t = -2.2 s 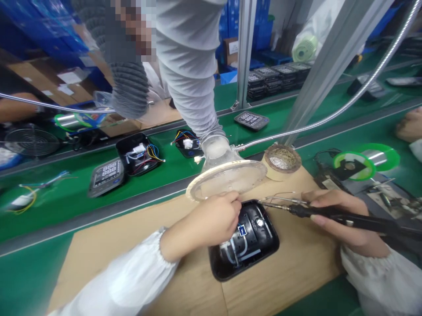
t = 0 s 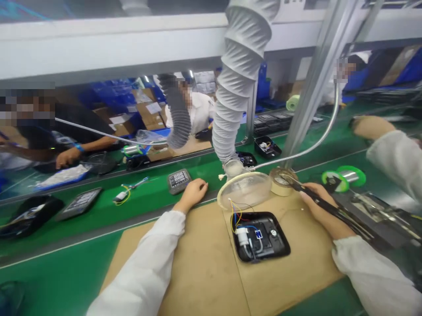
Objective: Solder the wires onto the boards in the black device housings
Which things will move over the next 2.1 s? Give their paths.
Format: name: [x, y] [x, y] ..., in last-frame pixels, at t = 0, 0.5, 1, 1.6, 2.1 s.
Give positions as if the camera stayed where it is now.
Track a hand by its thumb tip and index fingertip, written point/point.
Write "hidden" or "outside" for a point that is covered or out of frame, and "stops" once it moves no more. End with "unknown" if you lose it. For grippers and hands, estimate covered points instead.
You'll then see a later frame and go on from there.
black soldering iron: [326, 206] [337, 211] [341, 200] [309, 213] [299, 209]
black device housing with wires: [260, 236] [260, 236] [261, 240] [227, 257] [215, 238]
left hand: [211, 186]/[210, 182] [202, 190]/[201, 197] [246, 274]/[244, 243] [217, 291]/[205, 274] [189, 245]/[190, 242]
right hand: [303, 193]/[305, 185] [303, 192]/[306, 185] [317, 189]/[321, 189] [283, 208]/[285, 201] [284, 210]/[287, 201]

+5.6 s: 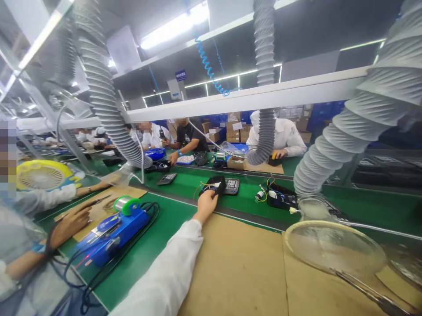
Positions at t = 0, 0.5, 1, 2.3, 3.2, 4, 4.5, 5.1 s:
black device housing with wires: [214, 186] [262, 261] [276, 276] [285, 287] [293, 287] [293, 291] [287, 290] [294, 292]
left hand: [219, 196]/[215, 192] [253, 306]/[260, 304] [226, 306]/[226, 314] [272, 305]/[278, 309] [269, 296]/[279, 297] [293, 270]/[296, 278] outside/[287, 308] [297, 315]/[279, 286]

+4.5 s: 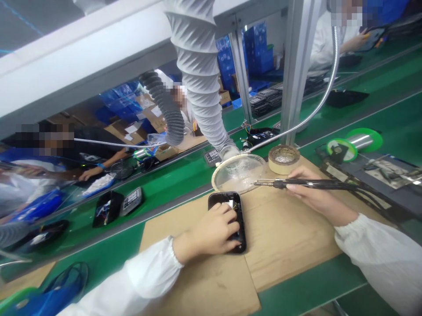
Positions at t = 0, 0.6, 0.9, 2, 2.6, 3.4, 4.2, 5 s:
black device housing with wires: [227, 223] [229, 221] [230, 222] [231, 218] [239, 218] [239, 217] [235, 217] [228, 228]
left hand: [242, 244]/[234, 232] [238, 232]/[225, 224] [236, 223]/[232, 228] [231, 207]/[231, 209] [236, 207]/[234, 213] [238, 210]/[237, 213] [233, 214]/[234, 216] [223, 224]/[224, 230]
right hand: [287, 185]/[292, 179] [287, 184]/[292, 179] [287, 184]/[292, 179] [291, 182]/[295, 176] [293, 177]/[301, 172] [293, 181]/[300, 175] [293, 180]/[299, 176] [298, 180]/[303, 176]

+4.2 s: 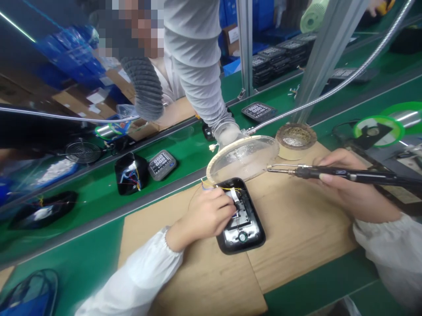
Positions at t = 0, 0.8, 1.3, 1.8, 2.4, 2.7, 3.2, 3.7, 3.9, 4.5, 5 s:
black soldering iron: [346, 175] [361, 175] [366, 190] [371, 206] [339, 271] [339, 266] [313, 244] [300, 246] [299, 245] stops
black device housing with wires: [238, 216] [228, 224] [256, 215] [252, 223] [250, 223] [251, 222] [248, 221] stops
left hand: [234, 210]/[235, 211] [221, 221]/[222, 226] [251, 211]/[249, 214] [245, 213]/[240, 214] [241, 207]/[242, 208] [243, 204]/[242, 209] [232, 202]/[233, 202] stops
right hand: [317, 172]/[324, 166] [336, 176]/[336, 169] unknown

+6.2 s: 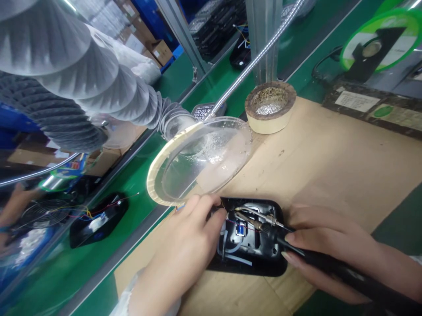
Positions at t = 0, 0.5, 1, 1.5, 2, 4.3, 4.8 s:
black soldering iron: [318, 260] [320, 261] [322, 261] [324, 262] [322, 263] hidden [330, 267]
right hand: [294, 252]/[287, 248] [297, 254]/[290, 250] [300, 251]/[292, 251] [303, 251]/[294, 250] [298, 252]/[291, 252] unknown

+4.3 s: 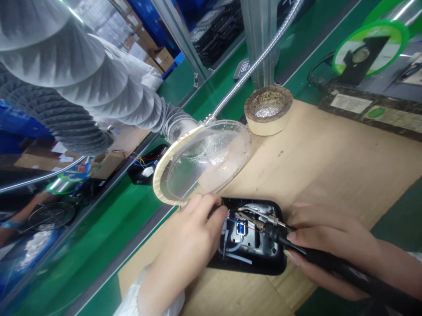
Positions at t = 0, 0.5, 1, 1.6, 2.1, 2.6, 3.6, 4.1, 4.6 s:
black soldering iron: hidden [327, 261] [374, 286] [329, 257] [310, 251] stops
left hand: [218, 214]/[224, 210] [218, 211]/[223, 211] [216, 218]/[221, 218] [222, 217]/[224, 220] stops

